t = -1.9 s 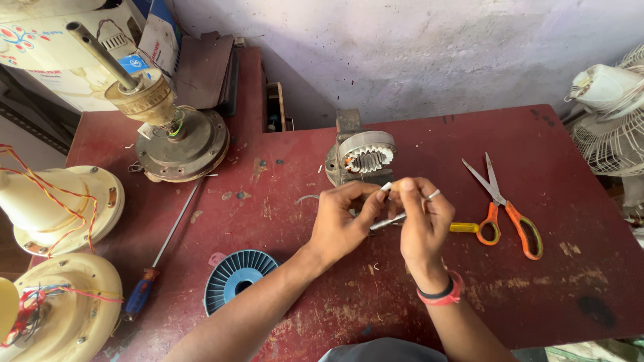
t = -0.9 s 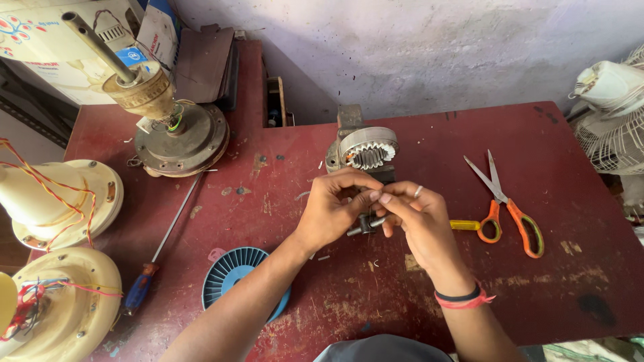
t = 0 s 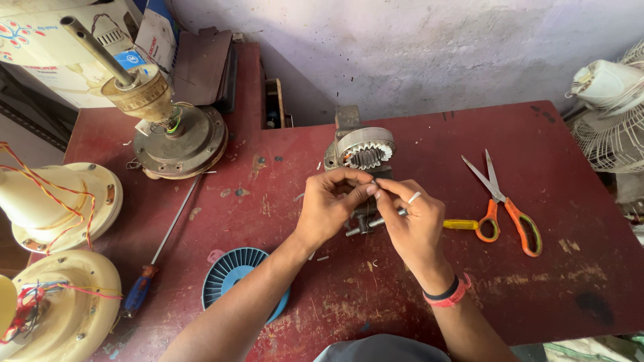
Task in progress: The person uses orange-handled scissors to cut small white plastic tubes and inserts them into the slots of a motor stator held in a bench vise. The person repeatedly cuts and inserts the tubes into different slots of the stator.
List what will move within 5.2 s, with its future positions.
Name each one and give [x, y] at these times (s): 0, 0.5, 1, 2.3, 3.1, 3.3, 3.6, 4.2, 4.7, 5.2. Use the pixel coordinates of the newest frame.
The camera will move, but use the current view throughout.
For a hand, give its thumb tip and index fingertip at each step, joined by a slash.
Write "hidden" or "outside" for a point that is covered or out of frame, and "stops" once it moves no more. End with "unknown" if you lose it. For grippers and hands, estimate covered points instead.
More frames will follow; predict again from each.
left hand: [371, 187]/[373, 180] [369, 186]/[373, 169] [368, 189]/[370, 167] [367, 185]/[364, 167] [365, 184]/[366, 166] [366, 182]/[364, 164] [368, 183]/[364, 163] [369, 187]/[368, 165] [372, 189]/[371, 164] [366, 186]/[363, 174]
right hand: [380, 191]/[380, 179] [383, 189]/[381, 177] [384, 191]/[398, 171] [381, 182]/[377, 179] [377, 180]/[373, 176] [381, 177]/[379, 172] [385, 175]/[381, 173] [387, 176]/[381, 175] [389, 177]/[382, 177] [380, 183]/[374, 182]

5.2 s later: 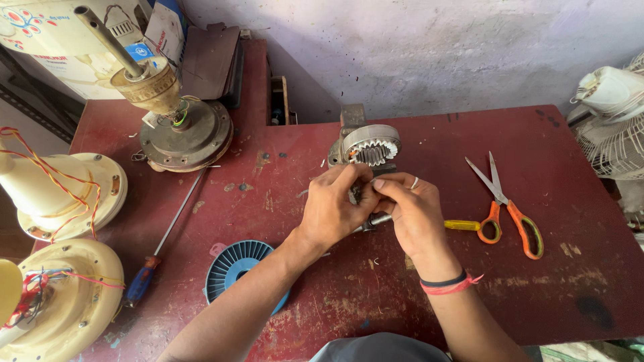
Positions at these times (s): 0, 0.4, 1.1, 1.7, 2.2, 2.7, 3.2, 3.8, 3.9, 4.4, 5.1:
left hand: [370, 185]/[367, 172] [371, 188]/[373, 171] [372, 184]/[373, 187] [377, 194]/[375, 187] [371, 180]/[370, 172] [362, 176]/[348, 169] [366, 175]/[348, 175] [362, 173]/[337, 175] [362, 174]/[336, 176] [375, 194]/[378, 176] [373, 183]/[373, 176]
right hand: [383, 182]/[377, 181] [379, 186]/[376, 178] [383, 186]/[382, 175] [390, 182]/[386, 182] [382, 185]/[382, 180] [371, 190]/[372, 177] [372, 189]/[373, 174] [370, 191]/[373, 174] [371, 193]/[372, 177] [388, 193]/[385, 180] [379, 188]/[381, 180]

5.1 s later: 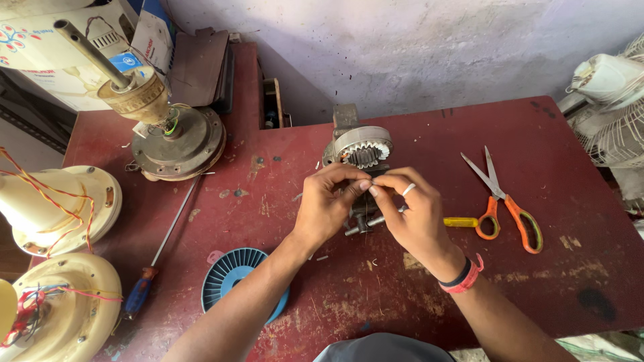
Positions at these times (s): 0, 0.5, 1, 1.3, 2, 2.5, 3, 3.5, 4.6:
small white plastic tube: [370, 183] [371, 182] [362, 181] [365, 172] [361, 169] stops
left hand: [368, 183]/[368, 176] [368, 184]/[370, 177] [350, 181]/[356, 170] [323, 165]/[327, 154] [351, 168]/[339, 152] stops
right hand: [375, 188]/[375, 180] [375, 189]/[372, 179] [369, 189]/[366, 176] [367, 178]/[369, 169] [361, 173]/[362, 168] [360, 172]/[362, 169] [360, 167]/[362, 167] [363, 170]/[361, 169] [358, 167]/[361, 170]

